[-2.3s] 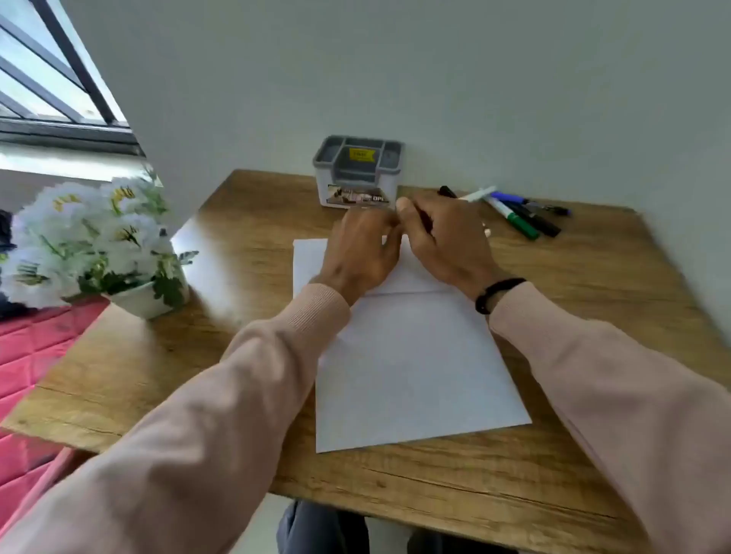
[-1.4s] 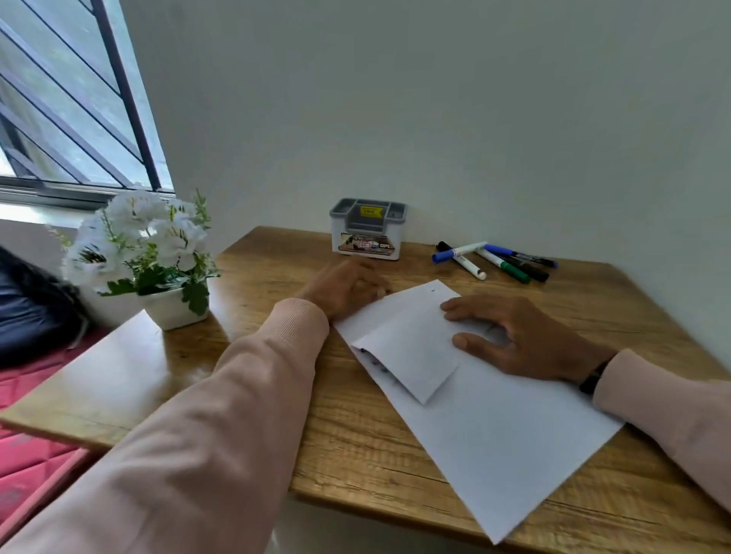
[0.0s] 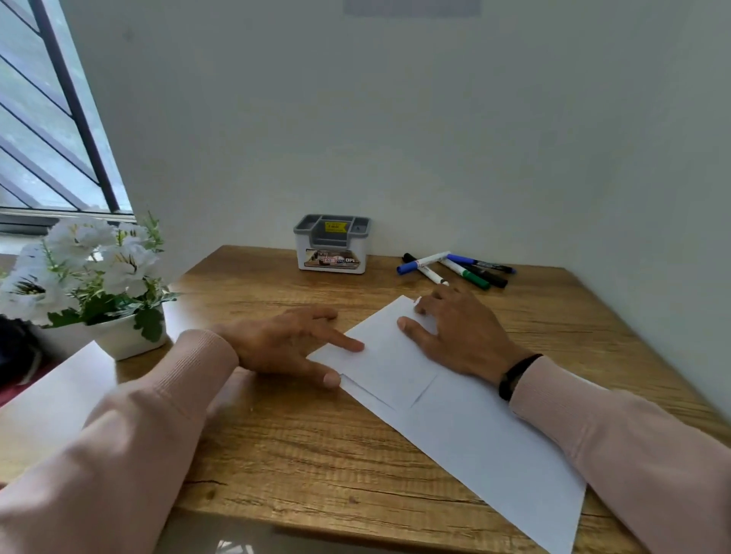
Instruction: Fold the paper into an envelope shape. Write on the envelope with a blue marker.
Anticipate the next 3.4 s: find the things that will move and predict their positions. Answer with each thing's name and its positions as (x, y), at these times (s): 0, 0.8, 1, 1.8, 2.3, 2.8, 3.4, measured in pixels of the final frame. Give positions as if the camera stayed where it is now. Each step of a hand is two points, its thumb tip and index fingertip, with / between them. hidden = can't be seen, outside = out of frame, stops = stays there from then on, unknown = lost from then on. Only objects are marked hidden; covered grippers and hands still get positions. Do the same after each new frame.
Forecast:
blue marker with white barrel: (424, 262) (415, 259) (413, 258) (468, 261) (442, 281) (438, 287) (441, 307)
blue marker cap: (407, 267) (411, 267) (412, 267) (425, 267) (422, 276) (420, 278) hidden
left hand: (340, 373)/(363, 351) (418, 312)/(418, 307) (408, 290)/(409, 292) (423, 276)/(423, 263) (411, 281)/(423, 259) (420, 276)/(424, 273) (378, 292)/(361, 292)
right hand: (402, 319)/(417, 313) (402, 265)/(411, 273) (406, 250)/(405, 256) (450, 254)/(448, 245) (431, 284)/(429, 266) (430, 286)/(433, 284) (431, 295)/(408, 282)

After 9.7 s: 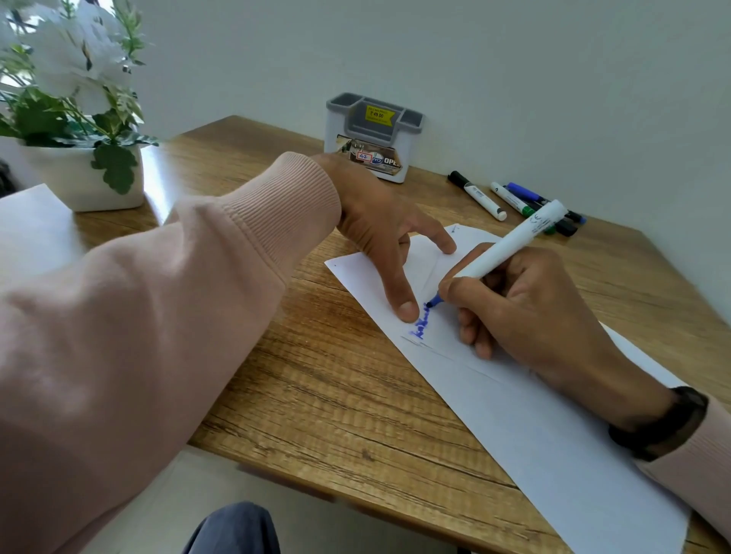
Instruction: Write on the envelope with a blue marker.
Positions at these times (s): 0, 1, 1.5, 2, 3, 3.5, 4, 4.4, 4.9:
folded white paper envelope: (445, 315) (474, 299) stops
blue marker with white barrel: (499, 252) (512, 256) (512, 242) (522, 215) (542, 237) (522, 189) (444, 90) (418, 99) (429, 109)
blue marker cap: hidden (420, 196) (467, 201) (485, 199) (529, 227) (519, 164) (476, 92) (445, 85) (440, 99)
left hand: (422, 314)/(461, 256) (435, 181)/(463, 146) (466, 177)/(482, 159) (487, 186)/(497, 171) (530, 225)/(540, 196) (470, 256)/(463, 239) (445, 259)/(452, 231) (440, 254)/(439, 230) (442, 255)/(441, 231)
right hand: (444, 281)/(452, 300) (515, 231)/(490, 199) (503, 217)/(523, 211) (532, 217)/(528, 193) (530, 211)/(518, 249) (517, 190)/(524, 195) (450, 68)/(445, 75) (422, 83)/(431, 76) (429, 99)/(429, 77)

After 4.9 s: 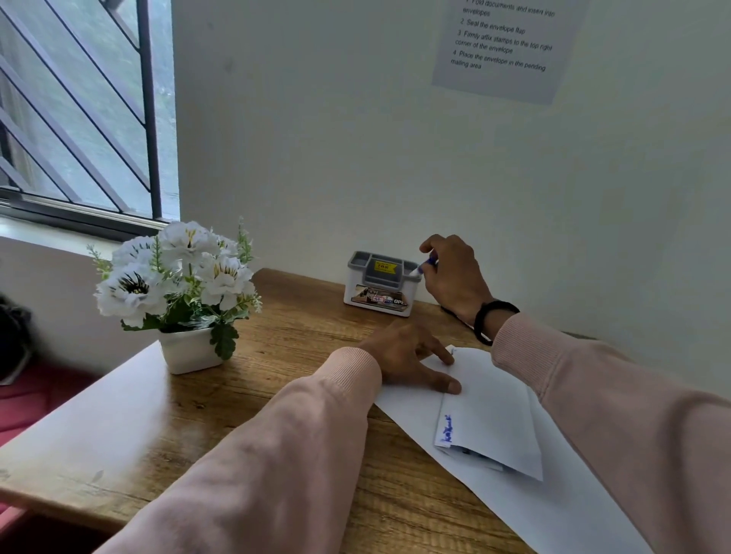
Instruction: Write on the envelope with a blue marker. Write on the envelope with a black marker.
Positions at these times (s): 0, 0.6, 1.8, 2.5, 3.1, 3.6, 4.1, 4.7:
black marker with white barrel: (469, 321) (469, 321) (464, 331) (487, 356) (484, 345) (485, 359) (497, 345) (523, 377)
blue marker cap: (433, 259) (416, 270) stops
black marker cap: (451, 308) (451, 308) (420, 317) (461, 346) (460, 339) (461, 348) (381, 324) hidden
left hand: (462, 383)/(453, 359) (456, 373)/(457, 357) (465, 325)/(463, 321) (485, 342)/(488, 349) (477, 335)/(479, 338) (477, 343)/(481, 344) (443, 293)/(426, 310) (457, 383)/(461, 366)
right hand: (428, 264)/(425, 249) (527, 289)/(514, 286) (501, 345)/(497, 324) (481, 353)/(491, 357) (487, 343)/(489, 348) (484, 356)/(481, 354) (502, 332)/(504, 327) (486, 371)/(473, 380)

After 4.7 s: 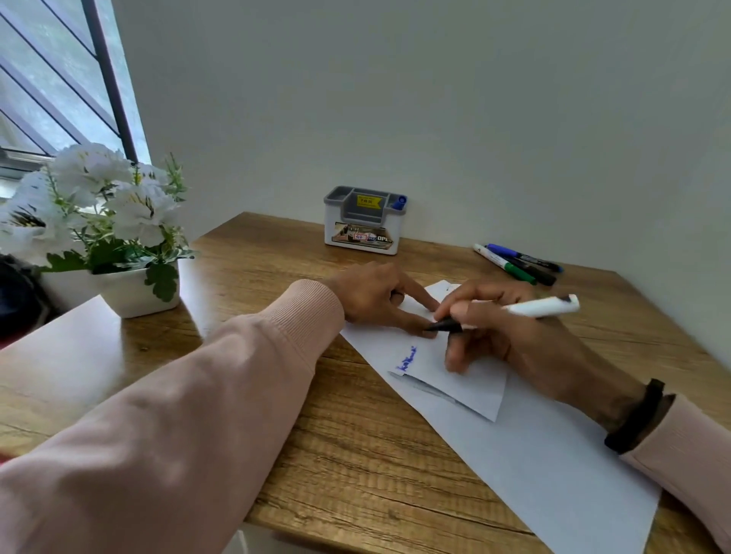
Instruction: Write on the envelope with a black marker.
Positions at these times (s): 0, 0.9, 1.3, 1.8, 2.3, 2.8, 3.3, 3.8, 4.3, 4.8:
black marker with white barrel: (508, 312) (473, 312) (477, 311) (479, 308) (492, 297) (467, 289) (468, 288) (508, 275) (490, 292) (464, 299)
black marker cap: hidden hidden hidden (391, 294) (390, 294) (390, 293) (390, 292) (390, 291) (401, 276) (408, 266)
left hand: (432, 321)/(442, 303) (421, 323)/(439, 300) (422, 325)/(439, 300) (419, 324)/(439, 301) (421, 322)/(440, 303) (420, 326)/(440, 302) (421, 324)/(440, 301) (418, 321)/(439, 297) (409, 267)/(424, 242) (415, 251)/(421, 241)
right hand: (455, 304)/(440, 315) (430, 331)/(437, 337) (435, 329)/(442, 336) (438, 326)/(446, 333) (436, 298)/(424, 313) (426, 317)/(431, 327) (430, 316)/(435, 327) (454, 279)/(452, 280) (458, 276)/(447, 275) (438, 289)/(437, 283)

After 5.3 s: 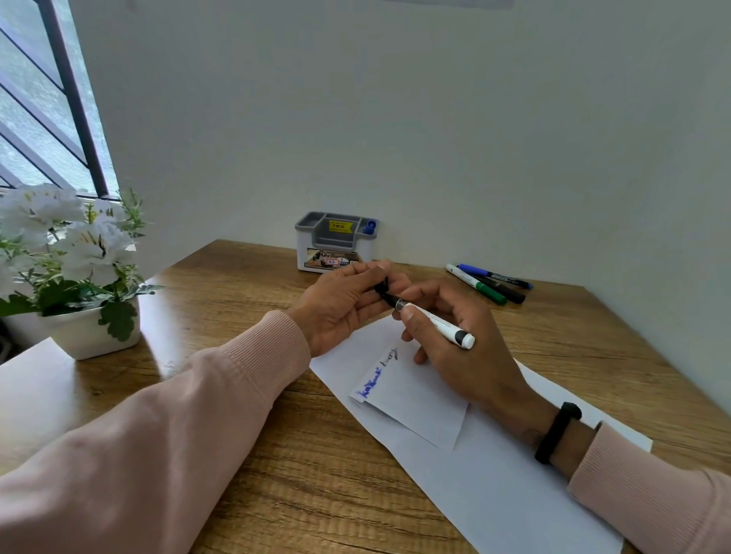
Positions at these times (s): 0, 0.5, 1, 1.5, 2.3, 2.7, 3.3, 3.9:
black marker with white barrel: (429, 320) (428, 316) (436, 310) (435, 314) (386, 257) (338, 208) (361, 201) (367, 217)
black marker cap: (382, 286) (381, 283) (399, 280) (399, 293) (350, 249) (322, 210) (364, 199) (368, 212)
left hand: (386, 266)/(396, 271) (385, 262)/(394, 269) (393, 265)/(397, 270) (386, 273)/(402, 290) (344, 239)/(341, 242) (338, 211)/(321, 202) (369, 200)/(365, 186) (402, 282)/(405, 281)
right hand: (407, 307)/(405, 300) (407, 305)/(407, 294) (415, 293)/(416, 287) (420, 295)/(408, 301) (397, 316)/(415, 292) (398, 321)/(409, 304) (400, 320)/(408, 307) (423, 298)/(428, 297)

